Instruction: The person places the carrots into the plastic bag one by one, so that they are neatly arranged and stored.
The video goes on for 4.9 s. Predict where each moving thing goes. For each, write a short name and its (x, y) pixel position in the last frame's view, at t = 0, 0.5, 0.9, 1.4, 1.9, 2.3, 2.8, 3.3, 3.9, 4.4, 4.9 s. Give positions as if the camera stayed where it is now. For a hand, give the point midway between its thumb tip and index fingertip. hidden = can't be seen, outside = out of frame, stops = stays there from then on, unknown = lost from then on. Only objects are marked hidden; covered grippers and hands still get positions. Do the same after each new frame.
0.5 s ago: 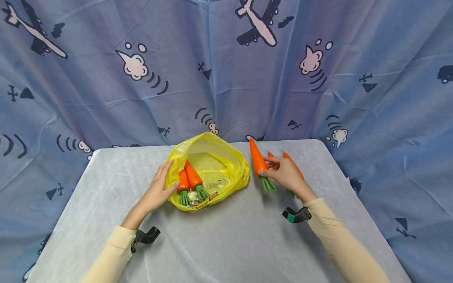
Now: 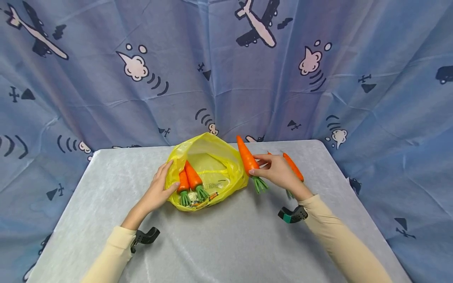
orange carrot with green top: (249, 160) (236, 164) (229, 168) (220, 168) (212, 164) (208, 165) (204, 169) (202, 173) stops
right hand: (258, 164) (246, 168) (239, 171) (230, 170) (222, 167) (218, 167) (214, 170) stops

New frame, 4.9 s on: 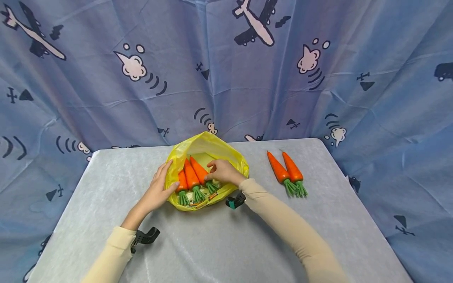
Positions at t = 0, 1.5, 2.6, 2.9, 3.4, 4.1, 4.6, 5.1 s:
orange carrot with green top: (280, 171) (280, 171) (280, 171) (279, 171) (275, 171) (263, 171) stops
right hand: (213, 172) (250, 149) (286, 158) (287, 161) (284, 165) (273, 171) stops

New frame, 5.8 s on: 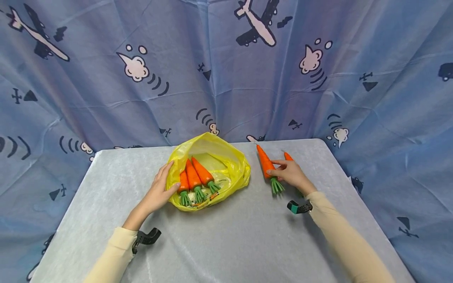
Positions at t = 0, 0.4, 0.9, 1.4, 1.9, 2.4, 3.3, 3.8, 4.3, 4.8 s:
orange carrot with green top: (268, 166) (267, 161) (256, 159) (244, 161) (233, 164) (227, 165) (214, 160) (209, 163) (211, 168) (210, 169)
right hand: (276, 167) (276, 162) (265, 160) (253, 162) (241, 164) (235, 164) (221, 159) (219, 165) (221, 170) (220, 171)

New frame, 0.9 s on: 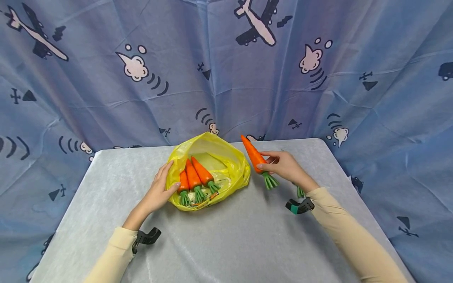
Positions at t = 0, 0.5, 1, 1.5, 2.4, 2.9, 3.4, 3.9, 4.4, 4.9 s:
orange carrot with green top: (256, 159) (244, 161) (232, 164) (227, 164) (213, 160) (209, 163) (211, 168) stops
right hand: (265, 160) (253, 162) (241, 164) (235, 164) (221, 159) (219, 164) (221, 170) (219, 171) (220, 170) (225, 162)

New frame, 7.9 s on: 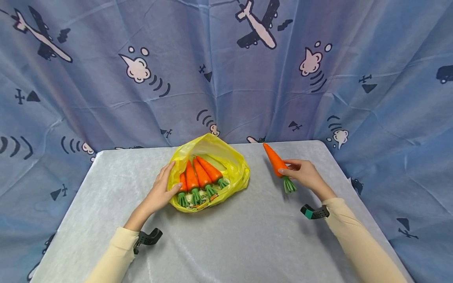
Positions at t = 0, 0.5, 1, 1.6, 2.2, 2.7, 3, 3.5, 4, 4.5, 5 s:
orange carrot with green top: (278, 164) (265, 161) (246, 164) (227, 162) (216, 157) (215, 159) (214, 161) (217, 162) (219, 163) (220, 167) (220, 168)
right hand: (288, 166) (275, 163) (256, 165) (236, 163) (226, 158) (224, 159) (223, 161) (226, 162) (229, 164) (230, 167) (230, 167)

